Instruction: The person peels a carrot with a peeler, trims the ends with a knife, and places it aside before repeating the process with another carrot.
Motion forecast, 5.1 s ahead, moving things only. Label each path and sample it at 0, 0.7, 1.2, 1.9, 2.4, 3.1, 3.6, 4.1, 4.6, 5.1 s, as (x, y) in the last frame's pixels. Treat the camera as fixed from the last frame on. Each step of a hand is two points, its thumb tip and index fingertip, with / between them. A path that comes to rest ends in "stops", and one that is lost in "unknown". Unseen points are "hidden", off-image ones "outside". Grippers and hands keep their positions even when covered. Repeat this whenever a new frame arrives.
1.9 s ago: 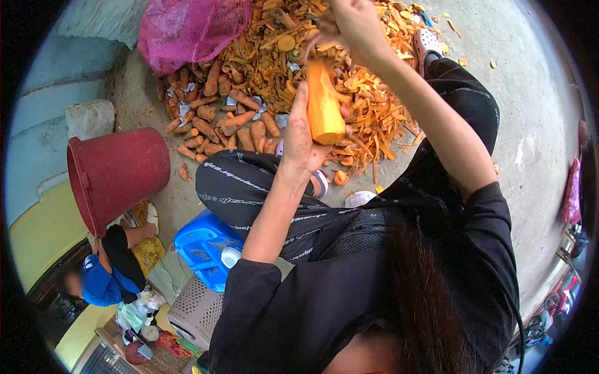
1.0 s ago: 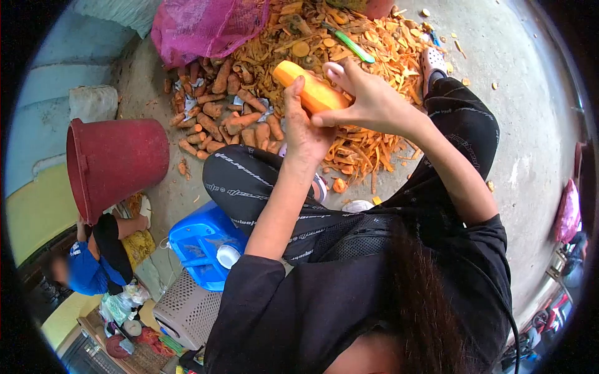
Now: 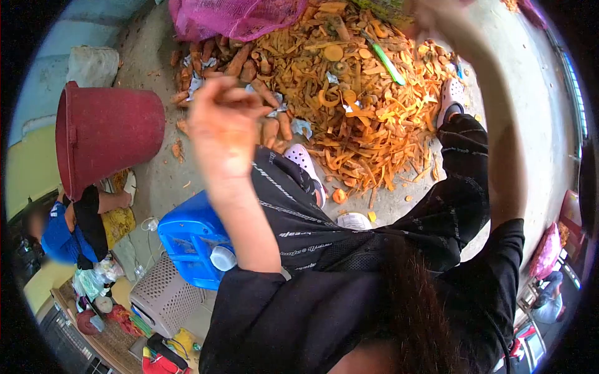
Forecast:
tapered carrot: hidden hidden hidden (220, 51) (367, 88) (378, 102) (384, 105) (381, 101) (362, 90) (384, 112)
green-handled knife: (383, 58) (383, 58) (380, 53) (397, 36) (436, 89) (403, 100) (400, 104) (392, 110) (415, 120) (404, 105)
left hand: (212, 94)/(219, 78) (228, 52)/(219, 60) (224, 49)/(219, 56) (237, 57)/(231, 49) (394, 97)/(376, 84) (386, 102)/(379, 88) (395, 108)/(380, 96) (381, 107)/(375, 95) (382, 99)/(366, 82) (389, 121)/(386, 106)
right hand: (407, 4)/(406, 6) (384, 56)/(377, 48) (378, 47)/(392, 43) (399, 42)/(400, 33) (447, 100)/(424, 85) (376, 127)/(415, 111) (378, 130)/(414, 120) (375, 124)/(404, 122) (424, 79)/(393, 90) (380, 141)/(417, 113)

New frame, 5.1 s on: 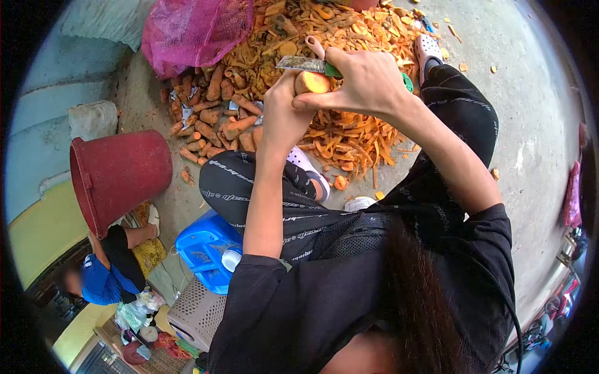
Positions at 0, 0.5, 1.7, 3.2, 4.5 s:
tapered carrot: (311, 84) (314, 84) (286, 67) (309, 77) (282, 85)
green-handled knife: (332, 70) (330, 80) (373, 41) (336, 61) (332, 53)
left hand: (319, 90)/(310, 78) (320, 96)/(315, 81) (302, 72)/(286, 50) (321, 80)/(310, 71) (269, 70)/(288, 73)
right hand: (303, 111)/(345, 72) (304, 103)/(334, 75) (353, 42)/(388, 58) (309, 85)/(351, 72) (313, 32)/(326, 17)

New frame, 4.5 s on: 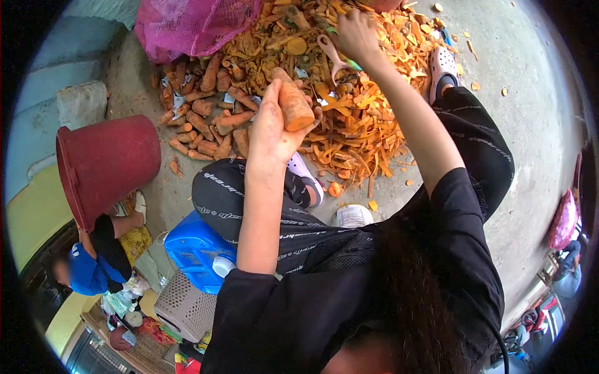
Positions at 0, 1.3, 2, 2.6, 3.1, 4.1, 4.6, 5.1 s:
tapered carrot: (292, 99) (288, 103) (285, 104) (286, 102) (320, 107) (340, 124) (350, 135) (341, 125)
pink Y-shaped peeler: (335, 60) (322, 39) (319, 28) (316, 13) (430, 90) (381, 175) (398, 128) (390, 98)
green-handled knife: (348, 60) (350, 77) stops
left hand: (279, 80)/(299, 84) (274, 82)/(285, 80) (272, 85)/(284, 83) (271, 83)/(283, 80) (309, 89)/(328, 83) (320, 98)/(314, 104) (336, 102)/(357, 94) (332, 103)/(350, 101)
right hand: (329, 32)/(346, 17) (316, 14)/(314, 8) outside outside outside (359, 48)/(363, 62) (372, 24)/(376, 40) outside

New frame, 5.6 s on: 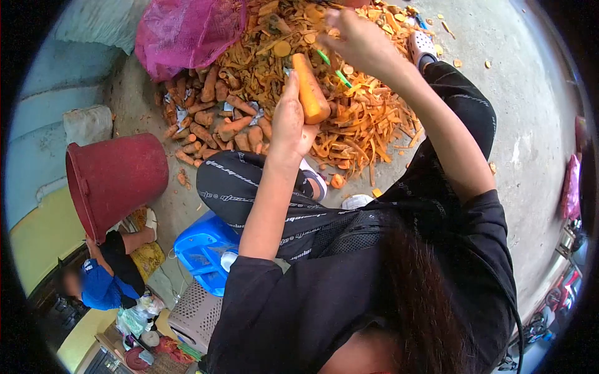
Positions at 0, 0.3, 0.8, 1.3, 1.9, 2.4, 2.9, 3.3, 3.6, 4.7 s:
tapered carrot: (310, 90) (306, 86) (309, 85) (341, 99) (306, 89) (307, 88) (325, 93) (301, 87) stops
pink Y-shaped peeler: (335, 37) (331, 65) (325, 73) (350, 15) (324, 72) (325, 73) (343, 17) (321, 70) (323, 73) (329, 60)
left hand: (290, 76)/(307, 70) (287, 74)/(301, 69) (288, 77)/(303, 73) (320, 84)/(346, 90) (289, 78)/(302, 73) (290, 78)/(307, 70) (305, 76)/(333, 80) (290, 75)/(301, 72) (285, 77)/(300, 78) (283, 75)/(305, 72)
right hand: (324, 29)/(337, 21) outside/(321, 15) (316, 11)/(312, 28) outside (316, 11)/(311, 26) (315, 16)/(311, 33) outside (317, 8)/(317, 23) (318, 15)/(311, 31) outside/(324, 16)

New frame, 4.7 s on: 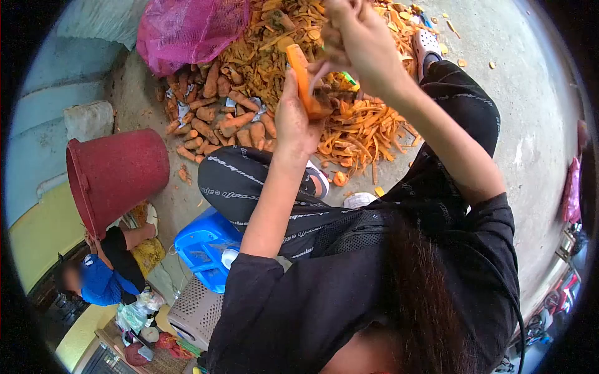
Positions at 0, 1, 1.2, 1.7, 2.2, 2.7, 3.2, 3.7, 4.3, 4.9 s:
tapered carrot: (304, 81) (328, 99) (333, 91) (330, 91) (312, 87) (302, 83) (327, 97) (307, 82) (328, 91) (293, 79)
pink Y-shaped peeler: (336, 56) (336, 35) (351, 14) (337, 23) (344, 30) (329, 72) (340, 30) (332, 66) (329, 69) (326, 73)
left hand: (288, 71)/(310, 68) (305, 82)/(328, 77) (313, 78)/(338, 79) (315, 77)/(331, 80) (291, 73)/(314, 70) (287, 75)/(305, 73) (307, 80)/(334, 76) (278, 72)/(309, 62) (313, 78)/(335, 82) (275, 73)/(301, 68)
right hand: outside/(332, 11) outside outside outside outside (318, 16)/(327, 28) outside (315, 5)/(323, 15) outside (317, 9)/(322, 22)

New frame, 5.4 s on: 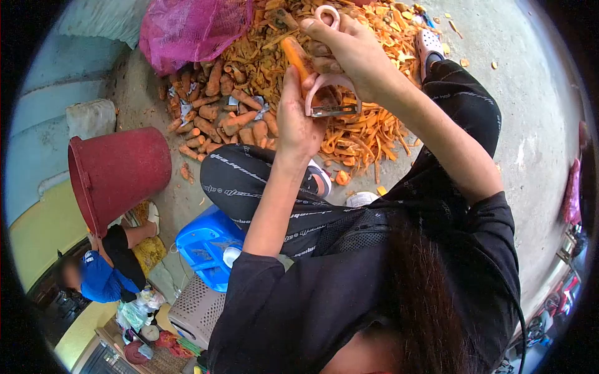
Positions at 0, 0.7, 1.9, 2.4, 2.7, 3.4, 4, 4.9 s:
tapered carrot: (307, 73) (316, 83) (294, 79) (298, 77) (311, 81) (311, 86) (301, 78) (312, 86)
pink Y-shaped peeler: (332, 70) (339, 37) (332, 65) (329, 71) (334, 58) (337, 25) (333, 69) (342, 35)
left hand: (285, 70)/(307, 67) (295, 72)/(317, 71) (275, 72)/(298, 70) (278, 73)/(298, 76) (293, 69)/(317, 60) (293, 69)/(316, 64) (282, 71)/(309, 66) (294, 68)/(314, 59)
right hand: (305, 23)/(317, 34) outside (328, 6)/(335, 15) (320, 14)/(325, 24) (318, 17)/(327, 26) outside (323, 11)/(329, 21) outside

